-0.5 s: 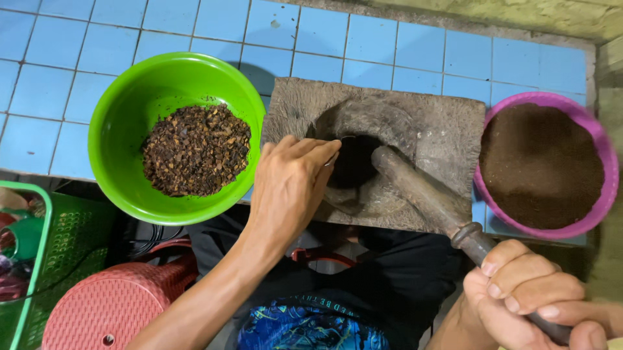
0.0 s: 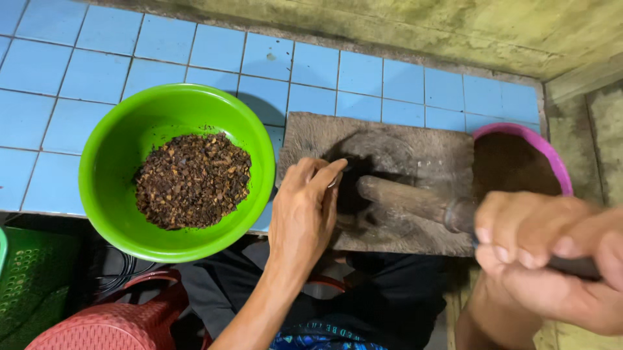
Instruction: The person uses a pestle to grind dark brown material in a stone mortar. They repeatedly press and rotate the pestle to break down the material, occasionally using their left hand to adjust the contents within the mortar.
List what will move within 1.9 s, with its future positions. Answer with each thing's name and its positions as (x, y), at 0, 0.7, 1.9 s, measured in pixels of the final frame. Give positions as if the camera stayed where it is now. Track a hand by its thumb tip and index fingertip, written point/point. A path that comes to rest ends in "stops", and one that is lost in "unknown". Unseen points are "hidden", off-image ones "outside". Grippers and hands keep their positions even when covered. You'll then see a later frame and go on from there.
long pestle with dark handle: (458, 215) (419, 201) (453, 231)
metal spoon: (334, 181) (334, 186) (349, 205)
left hand: (332, 183)/(343, 161) (327, 186)/(341, 164) (344, 201)/(359, 189)
right hand: (597, 248)/(554, 254) (487, 182)/(471, 216) (509, 243)/(504, 263)

